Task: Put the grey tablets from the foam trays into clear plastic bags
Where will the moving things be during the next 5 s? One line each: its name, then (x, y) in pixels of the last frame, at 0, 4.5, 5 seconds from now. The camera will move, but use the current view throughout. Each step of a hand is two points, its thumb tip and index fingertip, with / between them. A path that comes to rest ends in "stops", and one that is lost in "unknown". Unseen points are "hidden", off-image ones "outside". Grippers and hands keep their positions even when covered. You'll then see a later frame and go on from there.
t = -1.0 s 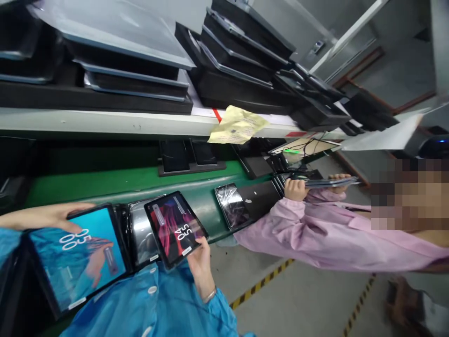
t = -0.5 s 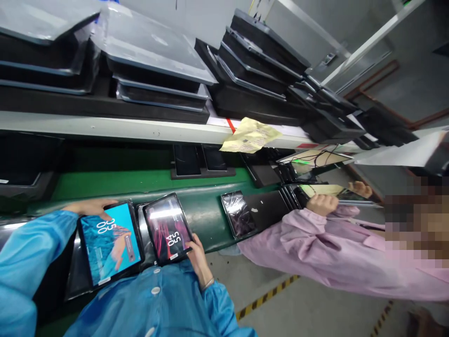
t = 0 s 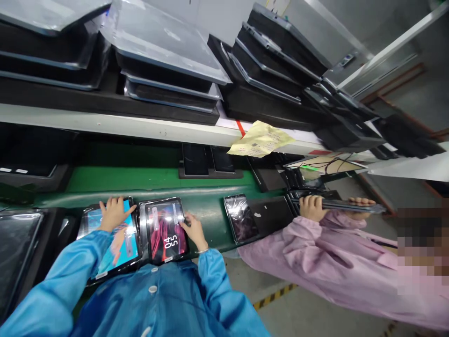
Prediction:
tablet with blue wallpaper: (112, 242) (165, 218) hidden
tablet with dark red wallpaper: (165, 231) (208, 216) (208, 216)
black foam tray: (210, 168) (194, 178) (160, 227)
grey tablet in clear plastic: (196, 159) (184, 172) (139, 221)
grey tablet in clear plastic: (222, 159) (202, 170) (177, 201)
right hand: (181, 218)/(183, 217) (218, 179)/(212, 179) (183, 246)/(182, 236)

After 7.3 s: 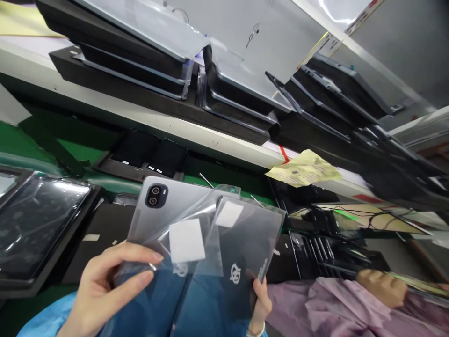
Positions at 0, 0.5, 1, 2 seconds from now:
grey tablet in clear plastic: (163, 257) (174, 244) (165, 229) (163, 228)
grey tablet in clear plastic: hidden (226, 269) (211, 257) (206, 265)
left hand: (152, 264)/(147, 259) (167, 258)/(159, 262) (175, 238)/(168, 221) (188, 250)/(149, 199)

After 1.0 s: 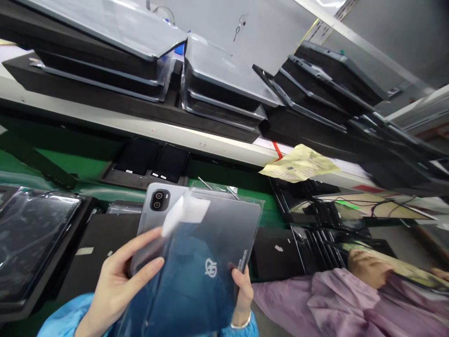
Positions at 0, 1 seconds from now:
grey tablet in clear plastic: (207, 265) (197, 279)
left hand: (160, 254)/(156, 233) (172, 267)/(132, 213)
right hand: (224, 266)/(226, 253) (225, 285)/(232, 244)

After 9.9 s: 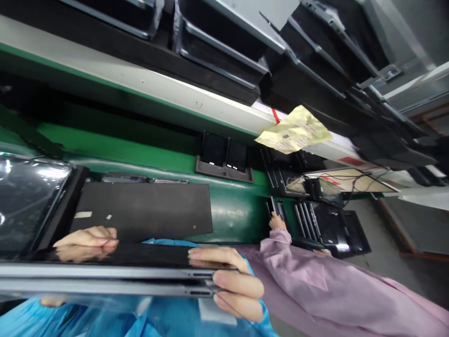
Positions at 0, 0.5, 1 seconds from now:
grey tablet in clear plastic: hidden (118, 273) (138, 263)
grey tablet in clear plastic: hidden (115, 306) (136, 287)

